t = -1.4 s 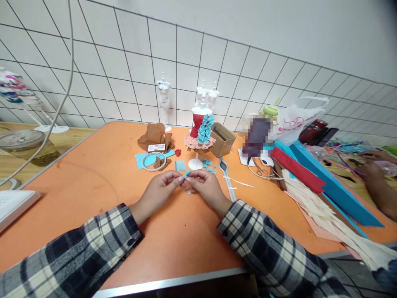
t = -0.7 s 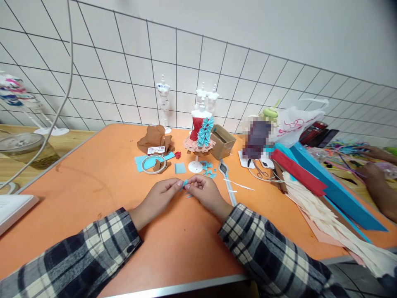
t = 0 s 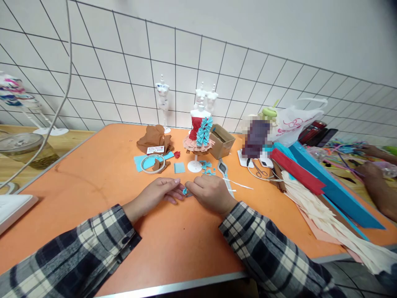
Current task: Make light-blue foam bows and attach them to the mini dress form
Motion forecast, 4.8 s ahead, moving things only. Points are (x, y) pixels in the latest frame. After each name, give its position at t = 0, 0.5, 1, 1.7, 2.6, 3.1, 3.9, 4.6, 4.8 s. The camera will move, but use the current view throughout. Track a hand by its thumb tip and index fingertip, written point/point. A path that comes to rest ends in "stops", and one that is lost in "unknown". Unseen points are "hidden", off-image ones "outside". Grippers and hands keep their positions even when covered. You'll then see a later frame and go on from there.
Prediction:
light-blue foam bow piece: (185, 191) (183, 187) (178, 177) (175, 173) (180, 178) stops
black-handled thread snips: hidden hidden (193, 192) (191, 180) (193, 185) stops
left hand: (184, 180)/(185, 191) (181, 184)/(185, 187) (180, 180)/(180, 182) (178, 176)/(178, 178) (182, 181)/(182, 184) stops
right hand: (191, 188)/(193, 190) (190, 188)/(190, 190) (197, 186)/(190, 171) (190, 185)/(190, 179) (188, 187)/(190, 185) stops

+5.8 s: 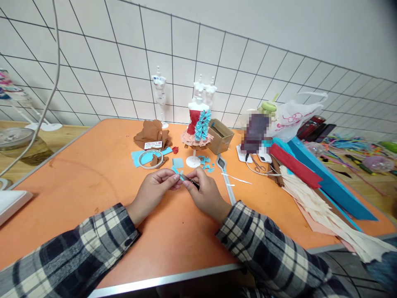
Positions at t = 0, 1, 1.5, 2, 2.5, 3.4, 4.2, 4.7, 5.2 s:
light-blue foam bow piece: (179, 174) (184, 184) (185, 181) (182, 174) (183, 177) (184, 178) (184, 178) (184, 180) (182, 182)
black-handled thread snips: (191, 180) (196, 179) (201, 174) hidden hidden hidden hidden hidden hidden
left hand: (181, 176)/(180, 179) (184, 193)/(180, 195) (185, 182)/(186, 186) (184, 177)/(181, 177) (184, 180)/(181, 181) (184, 180)/(182, 182) (183, 182)/(183, 185) stops
right hand: (184, 183)/(188, 181) (182, 189)/(184, 183) (187, 177)/(189, 178) (187, 179)/(185, 185) (184, 183)/(183, 187) (184, 183)/(186, 191) (185, 181)/(185, 192) stops

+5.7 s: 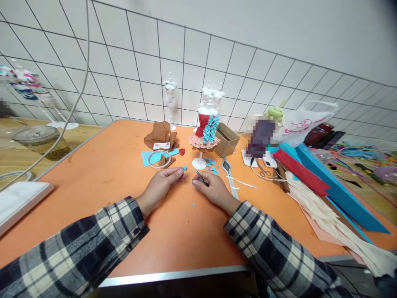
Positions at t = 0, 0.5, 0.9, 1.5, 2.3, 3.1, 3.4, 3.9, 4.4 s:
light-blue foam bow piece: (185, 169) (192, 184) (191, 186) (181, 172) (193, 180) (193, 177) stops
left hand: (184, 171)/(187, 170) (194, 187)/(197, 174) (192, 187)/(194, 169) (186, 174)/(184, 172) (193, 184)/(186, 175) (195, 182)/(193, 182) (192, 180)/(190, 181) (191, 178)/(189, 177) (192, 181)/(190, 181)
right hand: (193, 181)/(194, 184) (195, 180)/(196, 175) (195, 185)/(196, 182) (202, 180)/(203, 181) (187, 189)/(188, 180) (194, 182)/(193, 183) (194, 180)/(197, 178) (194, 181)/(192, 185) (192, 182)/(193, 188)

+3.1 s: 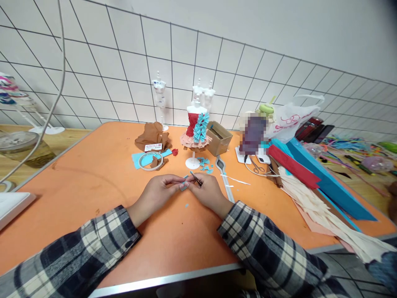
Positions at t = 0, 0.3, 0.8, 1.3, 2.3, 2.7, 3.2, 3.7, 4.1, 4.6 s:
light-blue foam bow piece: (185, 178) (184, 179) (182, 177) (183, 178) (184, 179) (185, 179) (180, 183) (171, 172) (169, 172) (172, 174)
black-handled thread snips: (196, 179) (198, 177) hidden hidden hidden hidden (196, 178) (193, 184) (189, 189) (189, 189)
light-blue foam square: (183, 187) (183, 187) (183, 187) (183, 187) (183, 187) (183, 187) (177, 174) (166, 164) (164, 163) (162, 164)
left hand: (187, 183)/(186, 183) (184, 181)/(183, 182) (182, 179)/(181, 179) (184, 182)/(182, 182) (184, 183)/(185, 184) (183, 180)/(184, 181) (180, 184)/(182, 185) (172, 173)/(172, 175) (169, 172)/(170, 175) (168, 174)/(169, 176)
right hand: (186, 183)/(186, 184) (186, 181)/(189, 179) (186, 182)/(185, 186) (184, 183)/(186, 189) (184, 183)/(184, 191) (188, 178)/(190, 186) (195, 183)/(196, 178) (190, 191)/(190, 183) (194, 174)/(189, 170) (206, 165)/(203, 165)

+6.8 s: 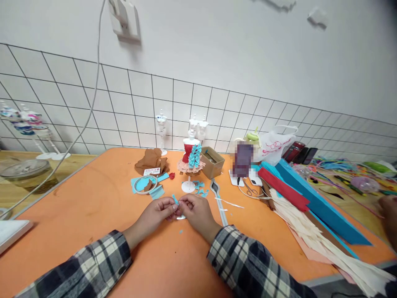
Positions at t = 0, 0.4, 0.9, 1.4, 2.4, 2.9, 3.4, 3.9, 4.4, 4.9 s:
left hand: (180, 205)/(178, 212) (178, 207)/(174, 214) (178, 203)/(175, 206) (177, 204)/(177, 207) (178, 201)/(176, 202) (180, 203)/(178, 207) (183, 208)/(181, 206) (182, 210)/(180, 214) stops

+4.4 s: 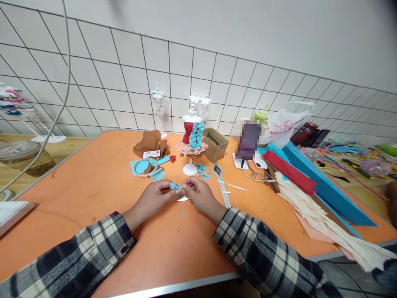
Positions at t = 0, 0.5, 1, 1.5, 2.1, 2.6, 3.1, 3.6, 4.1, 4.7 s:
left hand: (182, 190)/(179, 195) (182, 194)/(179, 197) (182, 195)/(179, 198) (184, 195)/(182, 198) (180, 188)/(180, 196) (181, 187)/(181, 191) (180, 186)/(177, 191) (181, 186)/(183, 189) (178, 184)/(179, 183) (180, 191)/(180, 192)
right hand: (183, 187)/(183, 189) (182, 189)/(179, 190) (183, 189)/(180, 189) (181, 190)/(180, 189) (182, 187)/(184, 188) (183, 188)/(183, 188) (186, 185)/(184, 185) (176, 194)/(178, 183) (184, 186)/(180, 185) (183, 190)/(180, 182)

